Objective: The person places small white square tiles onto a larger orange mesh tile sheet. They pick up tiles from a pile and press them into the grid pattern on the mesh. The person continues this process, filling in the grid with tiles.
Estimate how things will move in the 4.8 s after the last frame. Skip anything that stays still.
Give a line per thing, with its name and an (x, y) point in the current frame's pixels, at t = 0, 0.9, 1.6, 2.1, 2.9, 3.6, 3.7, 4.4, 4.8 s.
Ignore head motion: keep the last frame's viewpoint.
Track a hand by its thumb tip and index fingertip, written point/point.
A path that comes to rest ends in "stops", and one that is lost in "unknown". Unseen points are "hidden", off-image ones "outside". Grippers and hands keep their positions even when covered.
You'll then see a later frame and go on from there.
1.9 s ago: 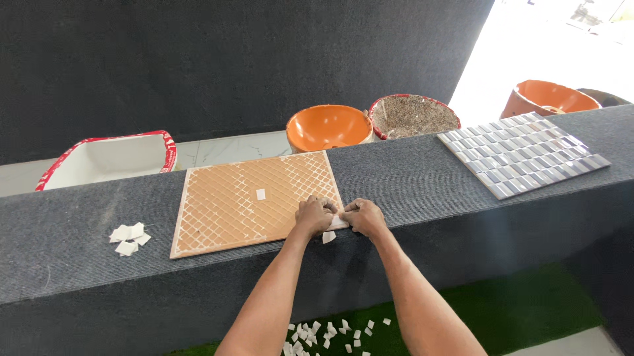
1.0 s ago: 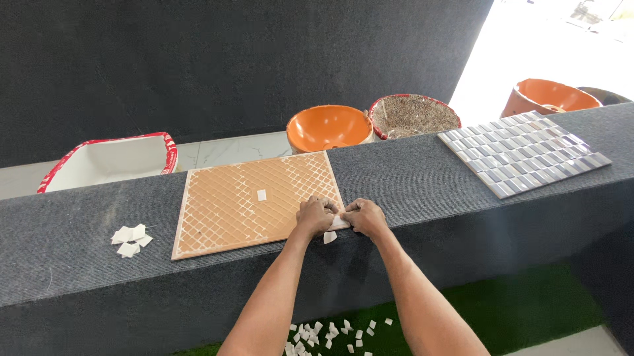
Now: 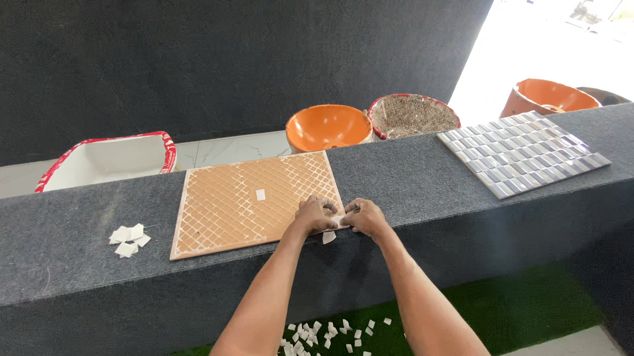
left hand: (335, 227)/(335, 212) (326, 214)/(335, 212) (335, 223)/(335, 212) (329, 217)/(335, 213) (328, 216)/(336, 214) (331, 218)/(335, 213) (334, 222)/(336, 213) (329, 217)/(335, 212) (328, 214)/(336, 213)

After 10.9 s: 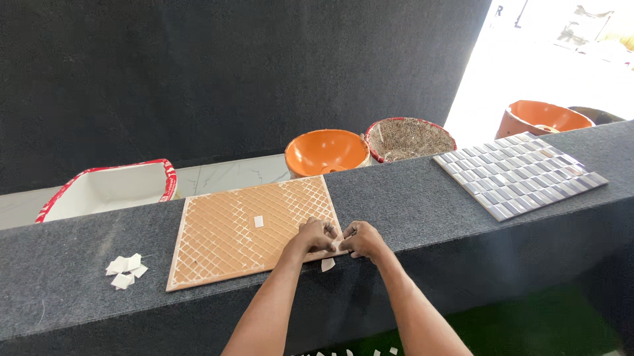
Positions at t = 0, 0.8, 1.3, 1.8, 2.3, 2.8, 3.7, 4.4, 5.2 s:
left hand: (335, 250)/(335, 236) (334, 244)/(337, 237) (334, 251)/(334, 236) (330, 242)/(335, 236) (334, 243)/(337, 237) (335, 248)/(336, 234) (331, 245)/(336, 238) (325, 242)/(326, 227) (173, 243)/(178, 235)
right hand: (340, 247)/(344, 238) (339, 243)/(343, 240) (338, 246)/(344, 237) (345, 242)/(343, 238) (337, 242)/(344, 238) (340, 247)/(344, 237) (338, 244)/(344, 240) (322, 234)/(330, 227) (163, 244)/(175, 238)

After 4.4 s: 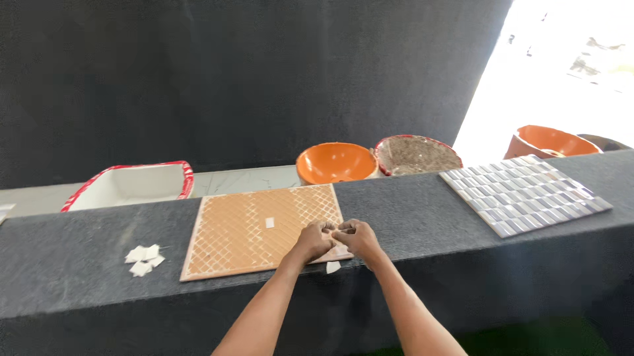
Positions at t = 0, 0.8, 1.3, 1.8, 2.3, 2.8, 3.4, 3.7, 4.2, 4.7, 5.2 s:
small white square tile piece: hidden hidden hidden (152, 250) (148, 245) (192, 232) (278, 240) (318, 250) (341, 260) (343, 262) (353, 263)
left hand: (333, 243)/(335, 229) (193, 233)/(198, 227) (144, 259)/(146, 247) (146, 260)/(146, 249) (140, 247)/(144, 245) (190, 234)/(193, 233) (271, 240)/(275, 241) (314, 250)/(316, 250) (343, 255)/(340, 252) (341, 256)/(340, 254) (351, 264)/(350, 264)
right hand: (331, 235)/(339, 230) (185, 233)/(195, 229) (150, 252)/(154, 243) (159, 255)/(162, 245) (151, 244)/(155, 243) (190, 228)/(191, 226) (282, 235)/(282, 232) (317, 245)/(322, 242) (340, 254)/(341, 253) (342, 253)/(342, 254) (359, 264)/(355, 264)

